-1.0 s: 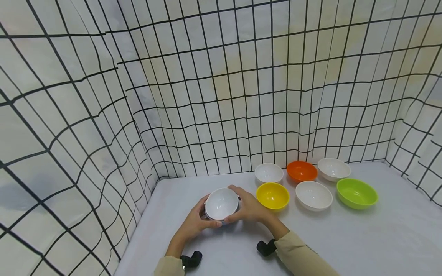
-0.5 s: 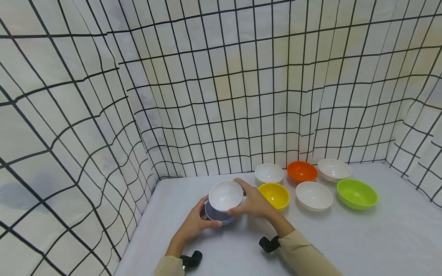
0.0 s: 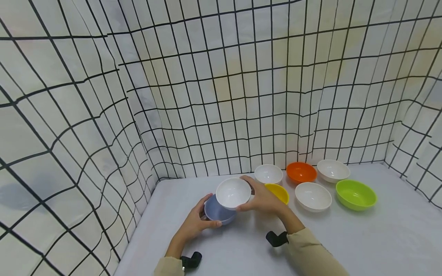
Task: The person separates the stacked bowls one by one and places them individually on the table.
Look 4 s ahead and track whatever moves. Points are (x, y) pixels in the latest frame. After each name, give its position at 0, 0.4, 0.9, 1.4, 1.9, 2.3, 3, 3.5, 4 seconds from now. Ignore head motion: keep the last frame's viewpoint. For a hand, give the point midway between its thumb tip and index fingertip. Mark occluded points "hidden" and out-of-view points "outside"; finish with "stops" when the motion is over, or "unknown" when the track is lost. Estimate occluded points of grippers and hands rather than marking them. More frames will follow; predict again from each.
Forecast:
small white bowl: (233, 194) (239, 196) (241, 201) (237, 206) (231, 209) (229, 208) stops
blue bowl: (218, 211) (217, 206) (219, 194) (221, 186) (224, 183) (225, 182) stops
left hand: (209, 206) (208, 203) (209, 194) (209, 185) (208, 184) stops
right hand: (229, 191) (235, 193) (237, 198) (232, 202) (227, 206) (225, 205) (223, 205) (222, 205) (225, 201)

